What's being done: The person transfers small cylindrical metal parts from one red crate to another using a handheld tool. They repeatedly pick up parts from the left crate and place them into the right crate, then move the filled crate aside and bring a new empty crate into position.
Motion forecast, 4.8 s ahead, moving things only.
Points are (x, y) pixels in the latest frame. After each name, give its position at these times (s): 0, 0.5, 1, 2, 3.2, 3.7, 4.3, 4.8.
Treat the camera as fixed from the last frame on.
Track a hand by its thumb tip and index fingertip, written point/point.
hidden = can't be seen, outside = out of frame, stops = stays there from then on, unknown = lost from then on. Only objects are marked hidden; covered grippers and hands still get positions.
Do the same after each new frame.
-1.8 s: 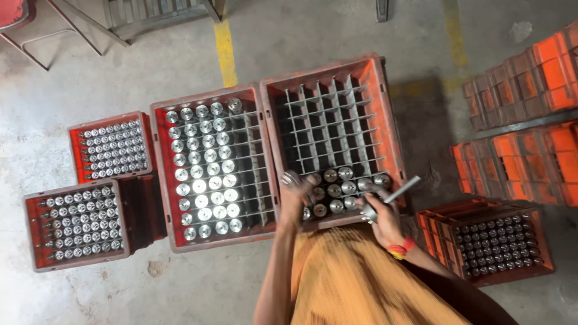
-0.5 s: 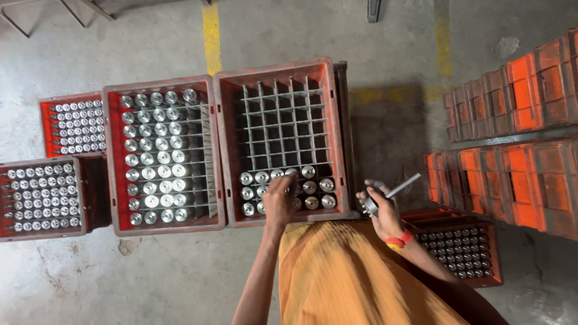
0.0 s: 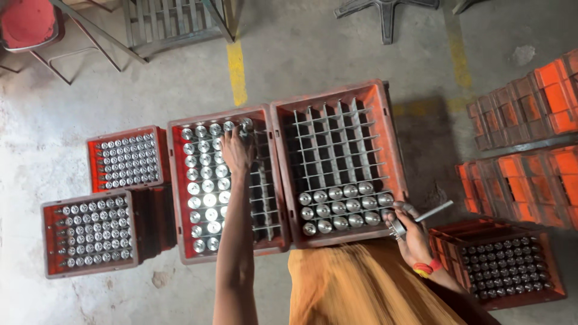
metal pin gauge tool with rod handle: (416, 220) (412, 237) (360, 202) (452, 193) (381, 210) (360, 204) (411, 192) (419, 208)
shiny metal cylinder: (246, 125) (240, 142) (326, 231) (378, 187) stops
shiny metal cylinder: (241, 225) (241, 225) (241, 225) (241, 225) (232, 228) (333, 231) (339, 220) (301, 184)
left hand: (253, 139)/(236, 123) (243, 148)/(229, 142) (338, 238)/(334, 225) (364, 210)/(379, 183) (235, 234)/(228, 220) (345, 237)/(337, 225) (353, 223)/(337, 210) (297, 201)/(299, 186)
right hand: (398, 211)/(395, 206) (394, 226)/(392, 218) (339, 200)/(338, 195) (435, 183)/(434, 175) (364, 208)/(359, 201) (340, 202)/(335, 196) (391, 185)/(389, 178) (401, 199)/(399, 193)

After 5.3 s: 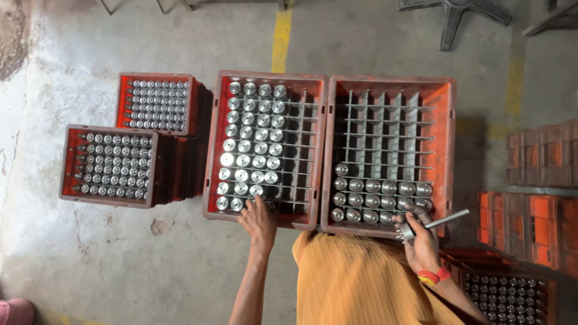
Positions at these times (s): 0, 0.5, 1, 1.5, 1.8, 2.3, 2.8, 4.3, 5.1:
metal pin gauge tool with rod handle: (427, 226) (408, 221) (400, 209) (422, 212) (463, 215) (444, 231) (412, 224) (459, 234) (417, 234)
shiny metal cylinder: (269, 207) (259, 214) (358, 227) (390, 231) (357, 177) (357, 170) stops
shiny metal cylinder: (271, 177) (271, 177) (271, 177) (271, 177) (271, 177) (271, 177) (267, 190) (376, 174) (372, 171)
shiny metal cylinder: (273, 162) (273, 162) (273, 162) (273, 162) (273, 162) (273, 162) (273, 162) (273, 162) (260, 181)
left hand: (268, 209)/(256, 196) (258, 224)/(247, 212) (364, 231)/(355, 225) (398, 244)/(383, 221) (352, 188)/(348, 166) (289, 192)/(286, 176) (274, 198)/(258, 185) (352, 192)/(364, 177) (264, 184)/(248, 174)
right hand: (409, 215)/(406, 208) (390, 212)/(386, 207) (380, 199)/(374, 192) (412, 199)/(402, 196) (454, 199)/(445, 194) (432, 216)/(425, 210) (401, 210)/(394, 207) (457, 218)/(438, 209) (411, 218)/(395, 213)

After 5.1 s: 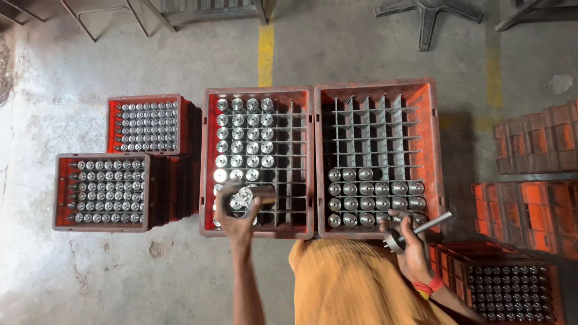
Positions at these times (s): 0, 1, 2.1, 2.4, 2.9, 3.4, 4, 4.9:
metal pin gauge tool with rod handle: (415, 232) (449, 235) (462, 244) (453, 229) (445, 239) (403, 222) (419, 213) (458, 221)
shiny metal cylinder: (256, 194) (413, 246) (379, 174) stops
shiny metal cylinder: (267, 161) (267, 161) (267, 161) (267, 161) (266, 168) (335, 230) (384, 239) (388, 181)
left hand: (260, 197)/(243, 188) (422, 257)/(408, 236) (324, 195)/(323, 186) (268, 173)/(258, 166) (274, 175)/(260, 164) (350, 233)/(338, 229) (396, 250)/(385, 223) (288, 189)/(292, 175)
right hand: (407, 217)/(391, 214) (441, 219)/(419, 214) (459, 228)/(438, 224) (448, 213)/(430, 210) (436, 223)/(420, 222) (396, 212)/(377, 212) (411, 201)/(396, 204) (453, 206)/(437, 205)

